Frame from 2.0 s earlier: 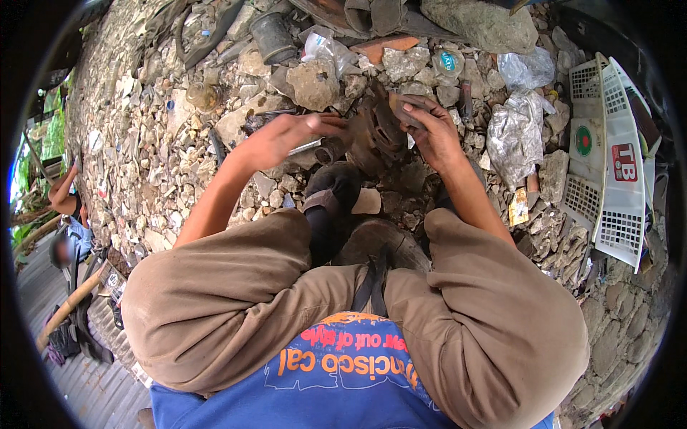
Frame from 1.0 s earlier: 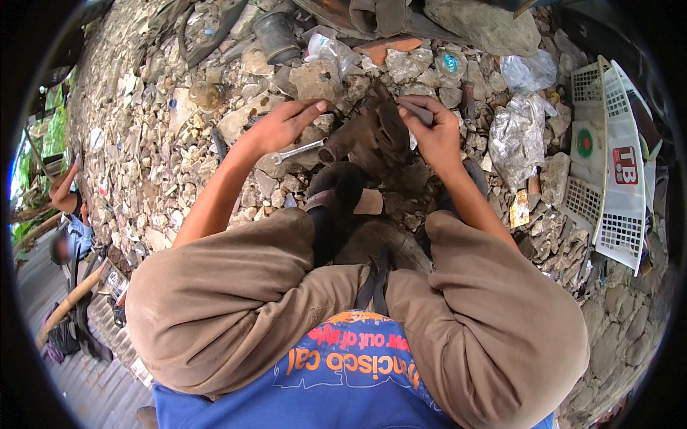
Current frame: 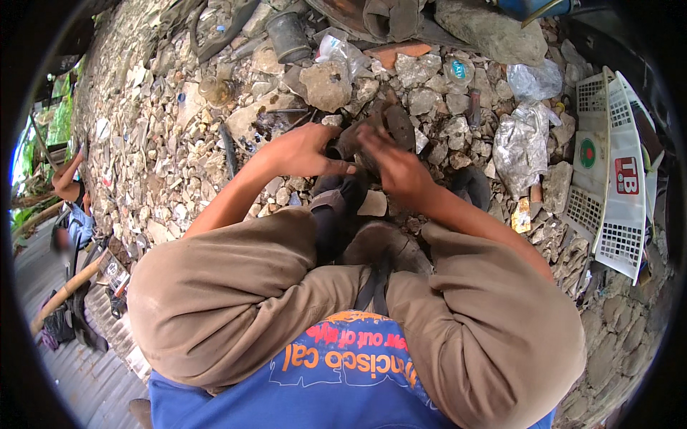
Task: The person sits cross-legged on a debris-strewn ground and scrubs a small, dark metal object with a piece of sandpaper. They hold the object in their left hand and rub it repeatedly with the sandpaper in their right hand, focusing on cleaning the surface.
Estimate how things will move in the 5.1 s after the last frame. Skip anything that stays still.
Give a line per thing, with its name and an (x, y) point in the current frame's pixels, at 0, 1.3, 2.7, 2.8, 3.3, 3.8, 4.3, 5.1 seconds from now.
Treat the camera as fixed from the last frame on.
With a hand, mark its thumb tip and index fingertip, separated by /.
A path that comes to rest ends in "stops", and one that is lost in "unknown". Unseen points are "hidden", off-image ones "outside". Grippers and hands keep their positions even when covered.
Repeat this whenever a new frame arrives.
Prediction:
right hand: (380, 163)/(359, 136) (380, 155)/(354, 129) (384, 146)/(367, 123) (373, 160)/(349, 137) (365, 161)/(338, 142) (375, 148)/(351, 131) (384, 144)/(351, 129) (377, 169)/(357, 138)

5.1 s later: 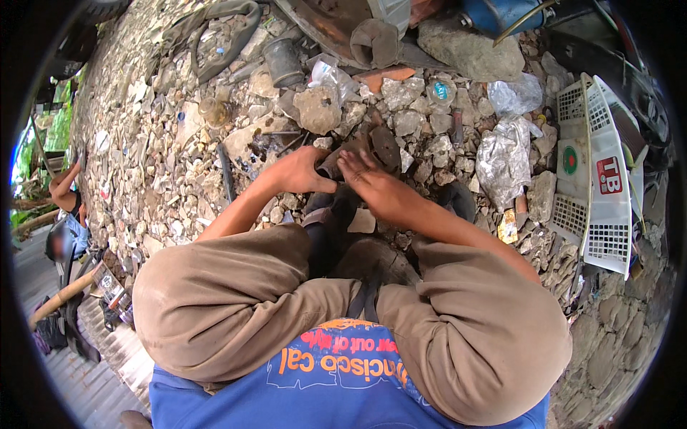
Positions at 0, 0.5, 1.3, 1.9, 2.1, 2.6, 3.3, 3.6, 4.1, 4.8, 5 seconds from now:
left hand: (329, 186)/(326, 167) (337, 183)/(330, 156) (339, 184)/(332, 154) (333, 181)/(326, 150) (337, 184)/(329, 155) (342, 183)/(340, 158) (337, 183)/(334, 158) (340, 183)/(333, 154) (336, 184)/(329, 157) (338, 183)/(332, 156) (339, 183)/(335, 157)
right hand: (366, 187)/(346, 158) (370, 179)/(347, 146) (362, 169)/(354, 146) (345, 181)/(334, 157) (348, 168)/(339, 147) (345, 167)/(330, 154) (357, 154)/(346, 143) (356, 165)/(348, 153) (350, 163)/(337, 147) (347, 158)/(338, 144) (356, 149)/(349, 136)

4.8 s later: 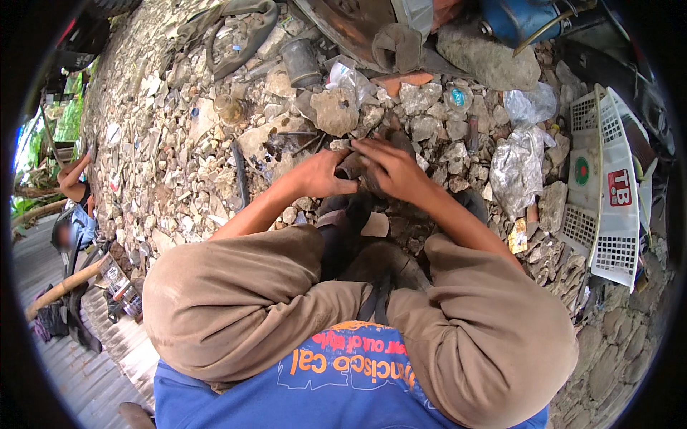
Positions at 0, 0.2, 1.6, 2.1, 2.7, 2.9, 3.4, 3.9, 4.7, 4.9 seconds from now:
right hand: (364, 160)/(355, 146) (373, 152)/(366, 138) (372, 171)/(359, 153) (374, 181)/(365, 165) (386, 174)/(372, 158) (386, 180)/(376, 160) (397, 203)/(380, 182) (394, 198)/(382, 175) (386, 177)/(373, 151) (385, 179)/(373, 152)

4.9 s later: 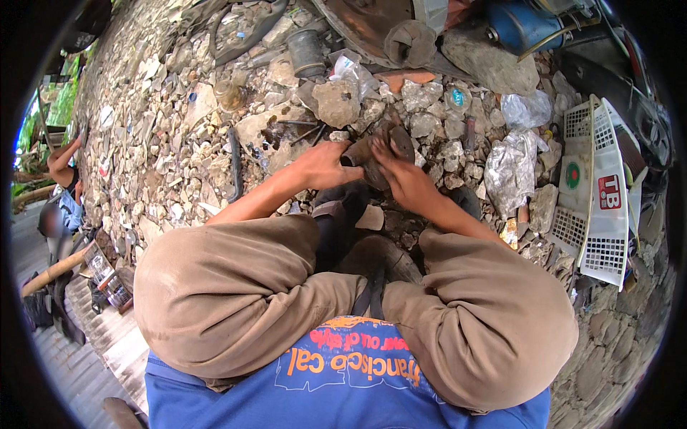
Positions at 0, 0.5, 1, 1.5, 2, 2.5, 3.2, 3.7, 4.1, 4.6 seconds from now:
left hand: (356, 172)/(348, 151) (355, 171)/(359, 143) (349, 117)/(335, 130) (349, 121)/(363, 145) (374, 136)/(381, 130) (361, 122)/(358, 112) (351, 142)/(353, 150) (339, 105)/(351, 125) (344, 126)/(361, 152) (344, 119)/(371, 156)
right hand: (384, 172)/(373, 145) (421, 119)/(416, 109) (434, 125)/(429, 122) (433, 123)/(427, 122) (435, 122)/(430, 123) (431, 122)/(426, 123) (432, 121)/(428, 120) (431, 124)/(426, 119) (370, 170)/(362, 146) (382, 177)/(368, 152)

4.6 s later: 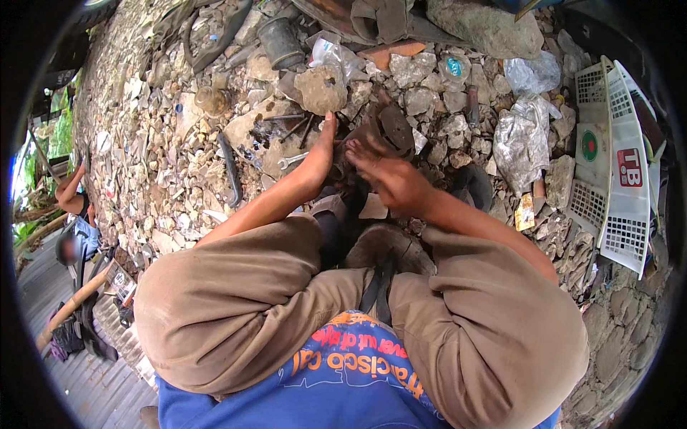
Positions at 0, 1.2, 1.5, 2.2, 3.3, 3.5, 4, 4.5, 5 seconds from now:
left hand: (326, 109)/(363, 143) (364, 170)/(360, 144) (361, 176)/(354, 145) (362, 182)/(351, 138) (355, 181)/(343, 135) (355, 180)/(341, 134) (354, 175)/(341, 135) (361, 172)/(354, 136) (360, 155)/(354, 134)
right hand: (377, 165)/(356, 141) (387, 158)/(377, 131) (382, 172)/(364, 144) (402, 158)/(377, 135) (378, 178)/(361, 158) (372, 189)/(355, 172) (371, 174)/(352, 157) (404, 124)/(394, 111) (386, 139)/(381, 122)

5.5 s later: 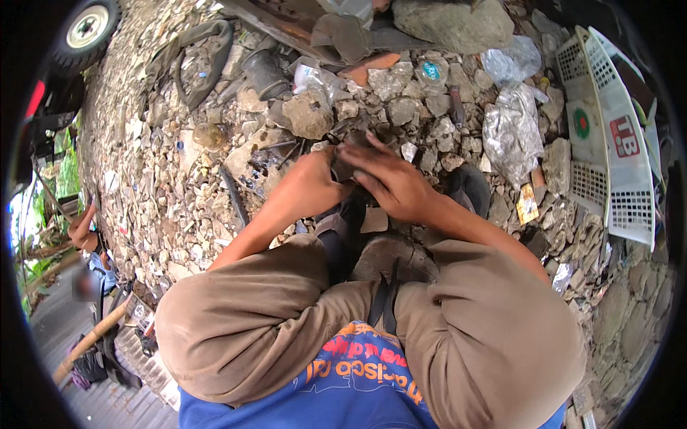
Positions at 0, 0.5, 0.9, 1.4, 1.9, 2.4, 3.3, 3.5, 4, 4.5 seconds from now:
left hand: (345, 182)/(347, 156) (352, 176)/(346, 154) (351, 174)/(341, 152) (355, 172)/(344, 153) (356, 168)/(346, 149) (353, 165)/(344, 146) (352, 185)/(348, 160) (352, 182)/(346, 163) (341, 180)/(333, 131) (350, 183)/(345, 145)
right hand: (360, 173)/(342, 156) (368, 158)/(352, 142) (370, 150)/(357, 136) (373, 155)/(357, 136) (376, 146)/(366, 131) (377, 154)/(368, 134) (374, 173)/(355, 155) (374, 165)/(358, 148) (372, 168)/(358, 152) (373, 172)/(357, 154)

